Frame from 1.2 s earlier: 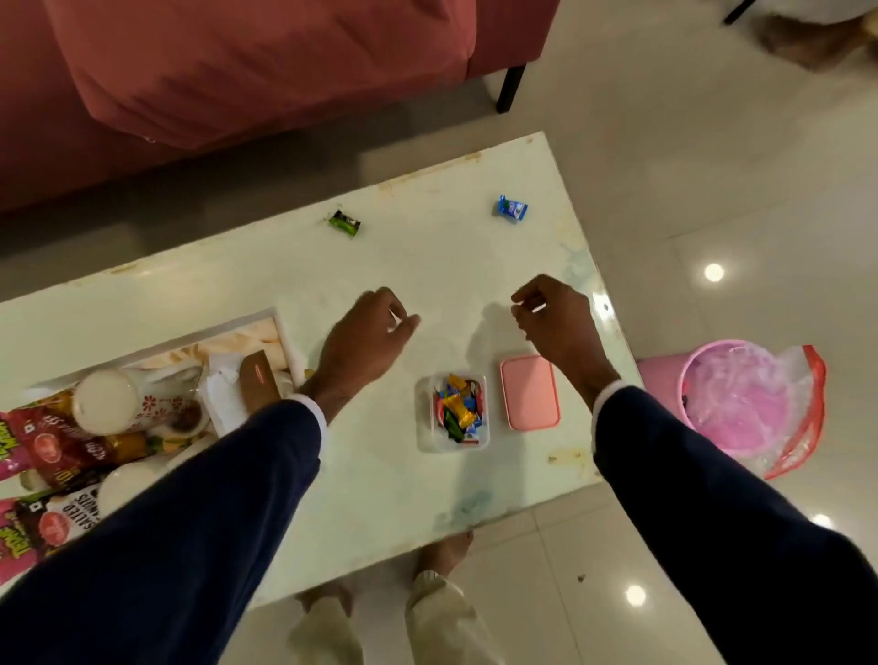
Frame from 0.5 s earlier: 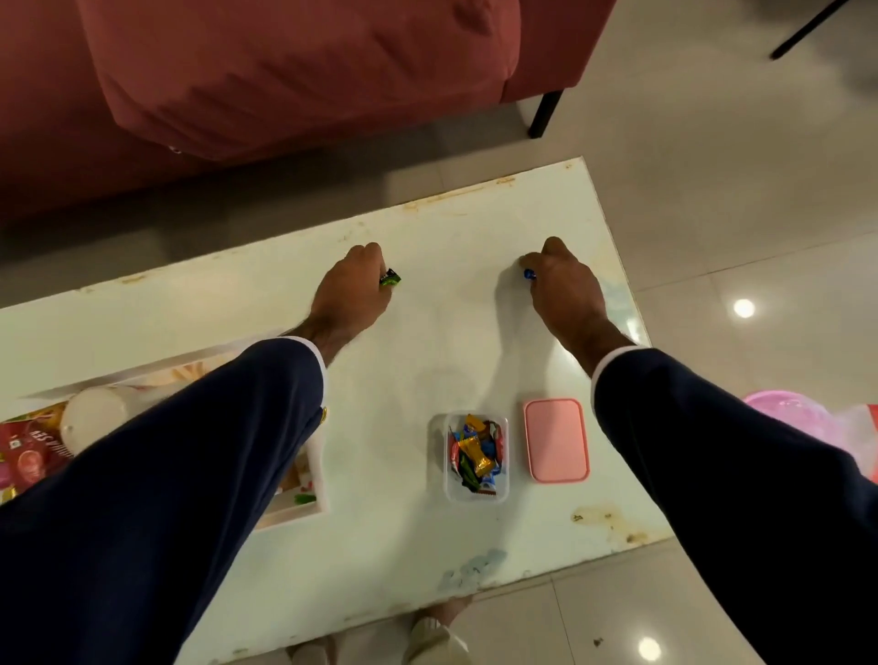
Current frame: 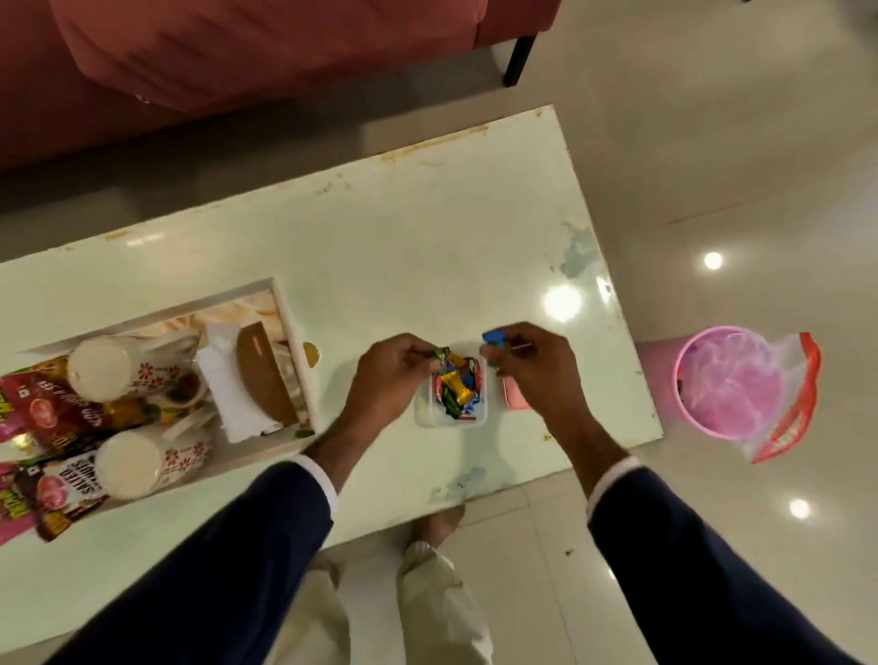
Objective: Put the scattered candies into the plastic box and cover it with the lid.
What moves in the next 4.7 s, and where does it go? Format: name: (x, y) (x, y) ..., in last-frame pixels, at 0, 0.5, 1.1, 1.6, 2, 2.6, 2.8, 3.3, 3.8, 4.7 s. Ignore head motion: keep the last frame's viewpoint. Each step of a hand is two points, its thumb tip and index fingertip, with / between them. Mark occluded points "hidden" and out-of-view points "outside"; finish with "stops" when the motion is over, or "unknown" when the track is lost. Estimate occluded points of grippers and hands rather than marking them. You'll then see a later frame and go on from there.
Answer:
blue wrapped candy: (494, 337) (466, 394) (466, 394) hidden hidden hidden hidden hidden hidden hidden
pink plastic lid: (514, 392) (525, 375) (534, 360) (472, 403) (467, 387) (462, 387) (464, 388) (463, 387) (462, 387) (398, 353)
clear plastic candy box: (457, 388) (457, 388) (457, 388) (458, 388) (458, 389) (459, 389) (460, 390) (460, 388) (461, 388) (402, 352)
left hand: (435, 366)/(435, 361) (423, 397)/(426, 366) (425, 389)/(427, 360) (454, 399)/(445, 375) (448, 379)/(438, 331) (432, 375)/(429, 328) (432, 389)/(427, 330) (432, 374)/(434, 354) (431, 371)/(432, 340) (380, 376)/(364, 330)
right hand: (485, 351)/(487, 341) (530, 387)/(536, 371) (523, 366)/(547, 325) (491, 404)/(506, 371) (489, 386)/(499, 360) (496, 385)/(493, 356) (488, 395)/(498, 343) (490, 367)/(485, 346) (487, 349)/(491, 348) (421, 367)/(430, 337)

